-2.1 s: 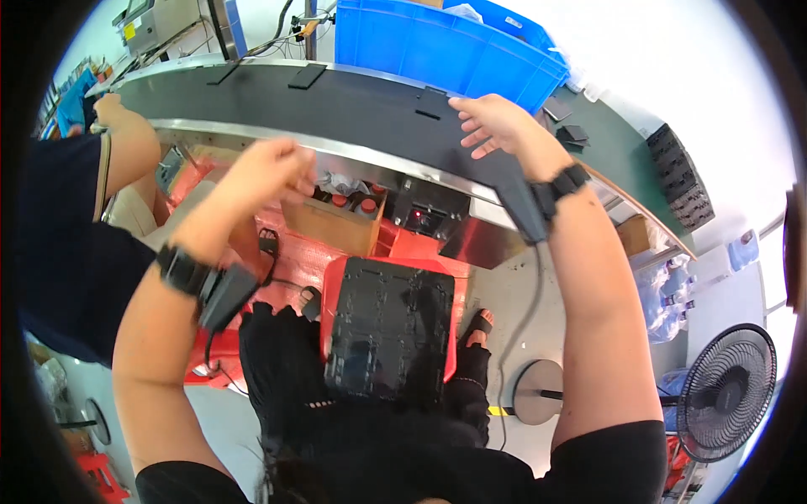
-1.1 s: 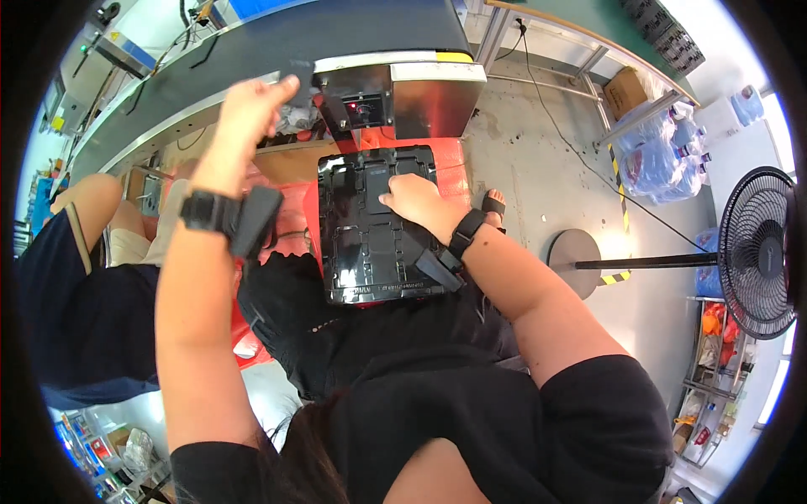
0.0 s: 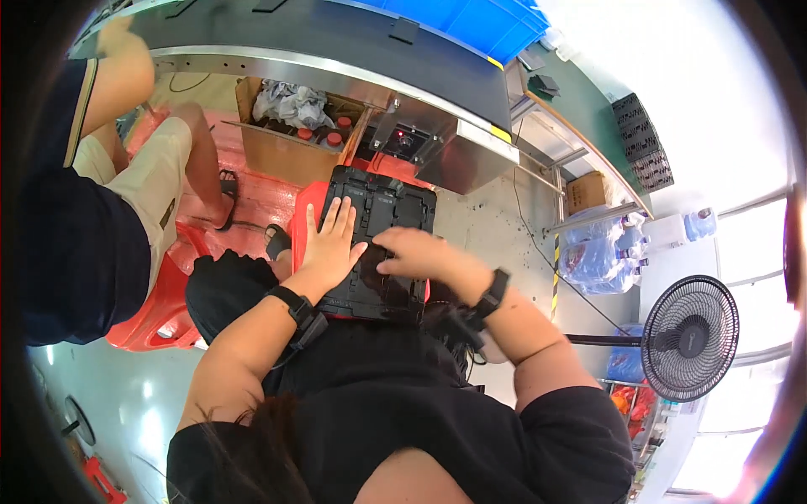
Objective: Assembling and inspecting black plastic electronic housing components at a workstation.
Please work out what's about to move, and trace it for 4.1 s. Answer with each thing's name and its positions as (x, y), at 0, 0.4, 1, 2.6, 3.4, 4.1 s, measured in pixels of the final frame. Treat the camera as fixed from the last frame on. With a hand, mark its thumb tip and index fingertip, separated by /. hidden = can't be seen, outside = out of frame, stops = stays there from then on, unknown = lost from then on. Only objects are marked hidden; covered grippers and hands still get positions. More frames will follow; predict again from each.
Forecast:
flat black rectangular housing: (403, 30) (449, 43) (463, 138) (406, 221) stops
flat black rectangular housing: (269, 4) (269, 4) (379, 19) (336, 266) stops
flat black rectangular housing: (180, 8) (180, 8) (180, 8) (180, 8) (431, 174) (393, 283)
flat black rectangular housing: hidden hidden hidden (292, 1) (351, 12) (365, 212)
left hand: (364, 245)/(353, 208) (372, 265)/(376, 234) (390, 18)/(361, 11) (329, 277)/(305, 281) (357, 17)/(327, 8) (350, 204)/(333, 222)
right hand: (381, 270)/(377, 241) (450, 29)/(453, 47) (441, 158)/(462, 176) (442, 54)/(449, 72) (449, 178)/(458, 199) (392, 303)/(396, 272)

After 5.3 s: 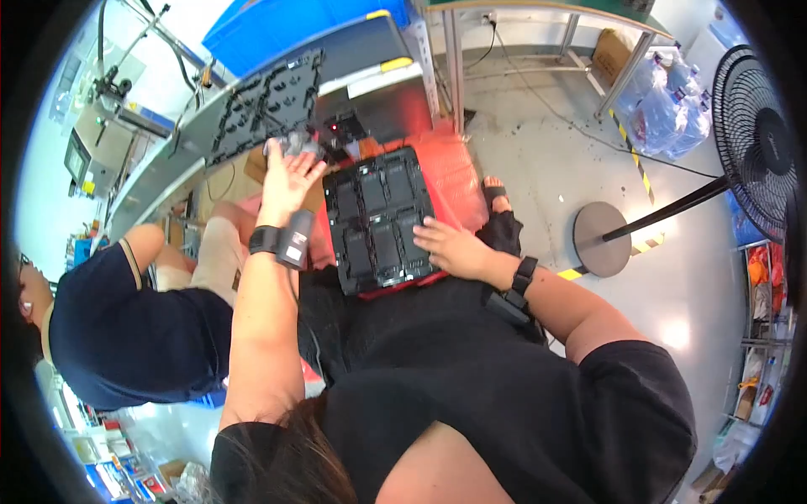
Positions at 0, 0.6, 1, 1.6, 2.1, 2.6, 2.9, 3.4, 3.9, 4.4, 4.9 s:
black six-slot plastic tray: (267, 107) (376, 237) (385, 223) (377, 225) (379, 242) (384, 234) (384, 234) (379, 238) stops
flat black rectangular housing: hidden (174, 140) (174, 140) (174, 140) (174, 140) (330, 30) (362, 21) (327, 213) (340, 222) (348, 222) (348, 222)
left hand: (274, 142)/(294, 152) (324, 255)/(331, 258) (350, 242)/(342, 259) (347, 241)/(353, 247) (352, 267)/(345, 261) (351, 273)/(340, 260) (356, 273)/(345, 260) (329, 270)/(309, 259) (301, 303)/(278, 304) (307, 294)/(287, 299) (305, 282)/(302, 285)
right hand: (433, 261)/(418, 241) (443, 217)/(441, 202) (465, 195)/(459, 202) (438, 210)/(443, 224) (439, 230)/(451, 242) (346, 33)/(367, 31) (371, 29)/(383, 31) (360, 201)/(373, 205) (360, 238)/(367, 219) (379, 264)/(357, 231) (383, 252)/(361, 222)

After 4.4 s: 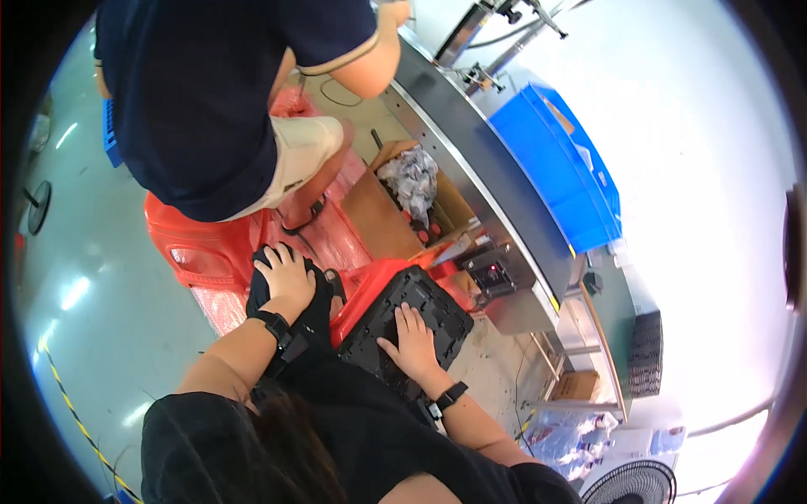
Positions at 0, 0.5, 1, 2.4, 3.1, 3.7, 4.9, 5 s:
flat black rectangular housing: hidden hidden hidden (458, 91) (458, 91) (458, 91) (511, 262) (476, 306)
flat black rectangular housing: hidden hidden hidden (414, 44) (414, 44) (414, 44) (505, 198) (505, 222)
left hand: (311, 275)/(293, 251) (315, 262)/(306, 255) (330, 263)/(331, 257) (302, 264)/(287, 257) (300, 267)/(279, 250) (334, 261)/(326, 243) (515, 198)/(497, 189) (509, 224)/(490, 220)
right hand: (382, 342)/(402, 309) (392, 339)/(408, 307) (417, 329)/(440, 306) (420, 340)/(443, 326) (420, 344)/(442, 329) (537, 183)/(539, 198) (520, 271)/(507, 284) (482, 308)/(470, 317)

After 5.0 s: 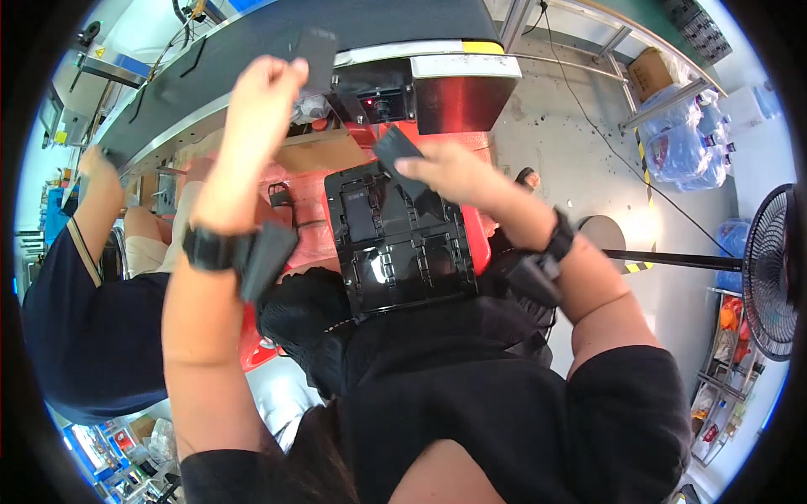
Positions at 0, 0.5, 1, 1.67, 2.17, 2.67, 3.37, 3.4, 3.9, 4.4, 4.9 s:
flat black rectangular housing: (401, 160) (421, 188) (422, 197) stops
flat black rectangular housing: (315, 59) (385, 200) stops
flat black rectangular housing: (193, 58) (193, 58) (193, 58) outside (459, 238) (438, 258) (432, 279) stops
flat black rectangular housing: (136, 106) (136, 106) (136, 106) (239, 25) (294, 0) (353, 91) (369, 277) (370, 275) (369, 283) stops
flat black rectangular housing: hidden (282, 22) (282, 22) (282, 22) (282, 22) (282, 22) (282, 22) (282, 22) (365, 177) (413, 263) (400, 288)
black six-slot plastic tray: hidden hidden hidden (158, 135) (158, 135) (158, 135) (158, 135) (158, 135) (158, 135) (245, 81) (342, 47)
left hand: (303, 67)/(292, 90) (388, 210)/(375, 223) (395, 245)/(391, 215) (239, 33)/(210, 38) (297, 0)/(273, 3) (317, 103)/(310, 129) (381, 283)/(366, 298) (385, 285)/(366, 297) (387, 295)/(367, 304) (364, 261)/(351, 275) (315, 52)/(326, 52)
right hand: (403, 160)/(416, 170) (419, 231)/(421, 205) (357, 116)/(351, 123) (337, 3)/(361, 4) (462, 257)/(477, 259) (441, 275)/(459, 272) (354, 82)/(387, 86) (346, 40)/(381, 48) outside (418, 256)/(437, 257) (413, 292)/(433, 283)

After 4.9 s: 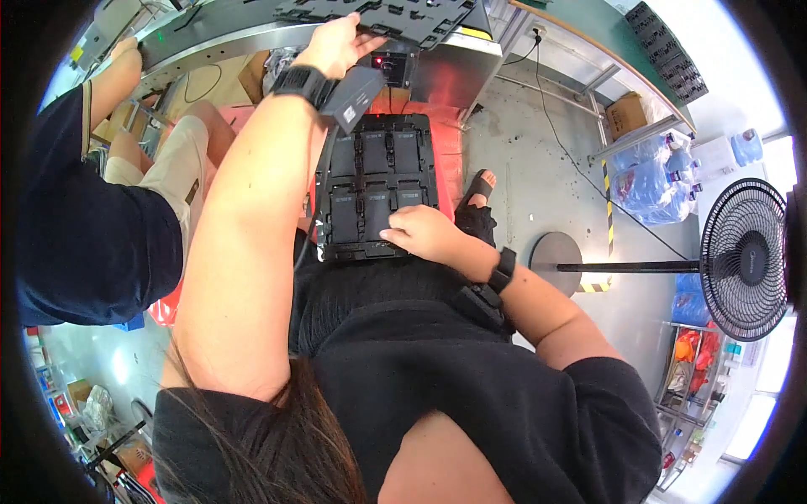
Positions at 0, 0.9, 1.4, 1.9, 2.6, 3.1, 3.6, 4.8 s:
black six-slot plastic tray: (378, 15) (379, 186) (374, 188) (378, 182) stops
flat black rectangular housing: (187, 18) (187, 18) (187, 18) outside (374, 160) (375, 150) stops
flat black rectangular housing: hidden outside outside outside (368, 6) (343, 154) stops
flat black rectangular housing: hidden outside outside outside outside outside outside (404, 154)
flat black rectangular housing: hidden hidden hidden outside outside outside outside (340, 211)
left hand: (355, 14)/(361, 19) (327, 195)/(321, 183) (321, 190)/(308, 189) outside (335, 28)/(327, 49) (341, 167)/(326, 187) (350, 40)/(320, 64) (324, 217)/(320, 238)
right hand: (384, 236)/(403, 234) (411, 198)/(440, 210) (406, 12)/(434, 40) outside (376, 166)/(386, 177) (369, 1)/(391, 18) outside (404, 162)/(423, 168)

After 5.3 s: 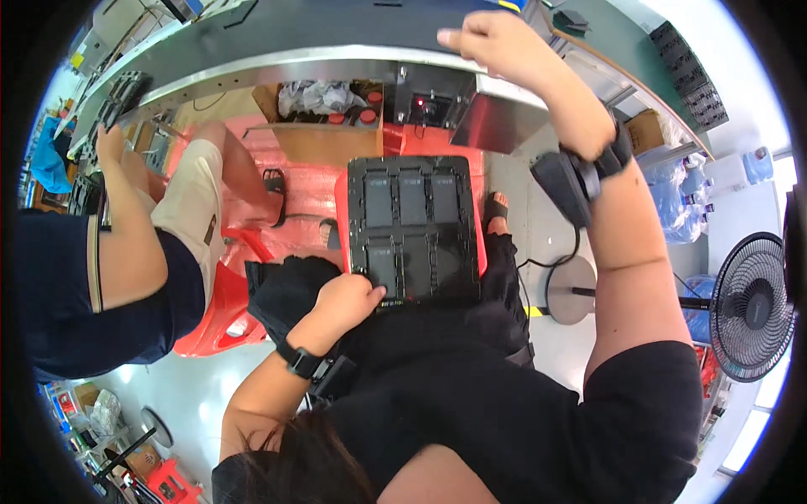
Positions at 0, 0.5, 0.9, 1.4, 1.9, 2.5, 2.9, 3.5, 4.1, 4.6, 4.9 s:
flat black rectangular housing: (388, 3) outside (471, 115) (453, 245) (452, 258) (455, 263) stops
flat black rectangular housing: (240, 14) hidden hidden hidden (426, 253) (424, 260) stops
black six-slot plastic tray: (122, 98) (122, 98) (122, 98) (122, 98) (122, 98) (122, 98) (362, 42) (267, 188) stops
flat black rectangular housing: hidden hidden hidden hidden hidden (254, 47) (254, 47) (254, 47) (254, 47) outside (352, 15)
left hand: (384, 287)/(363, 301) outside/(304, 16) outside (378, 33)/(350, 16) (419, 257)/(396, 225) (425, 290)/(444, 256) (427, 292)/(448, 258) (423, 279)/(426, 257) (365, 218)/(356, 204) (373, 223)/(360, 210) (372, 219)/(360, 207)
right hand: (439, 42)/(469, 53) outside/(465, 8) (481, 154)/(500, 157) (455, 253)/(470, 256) (455, 262)/(472, 267) (446, 213)/(469, 214) (432, 101)/(414, 70) (438, 156)/(412, 144) (428, 41)/(434, 37) outside (408, 18)/(430, 18)

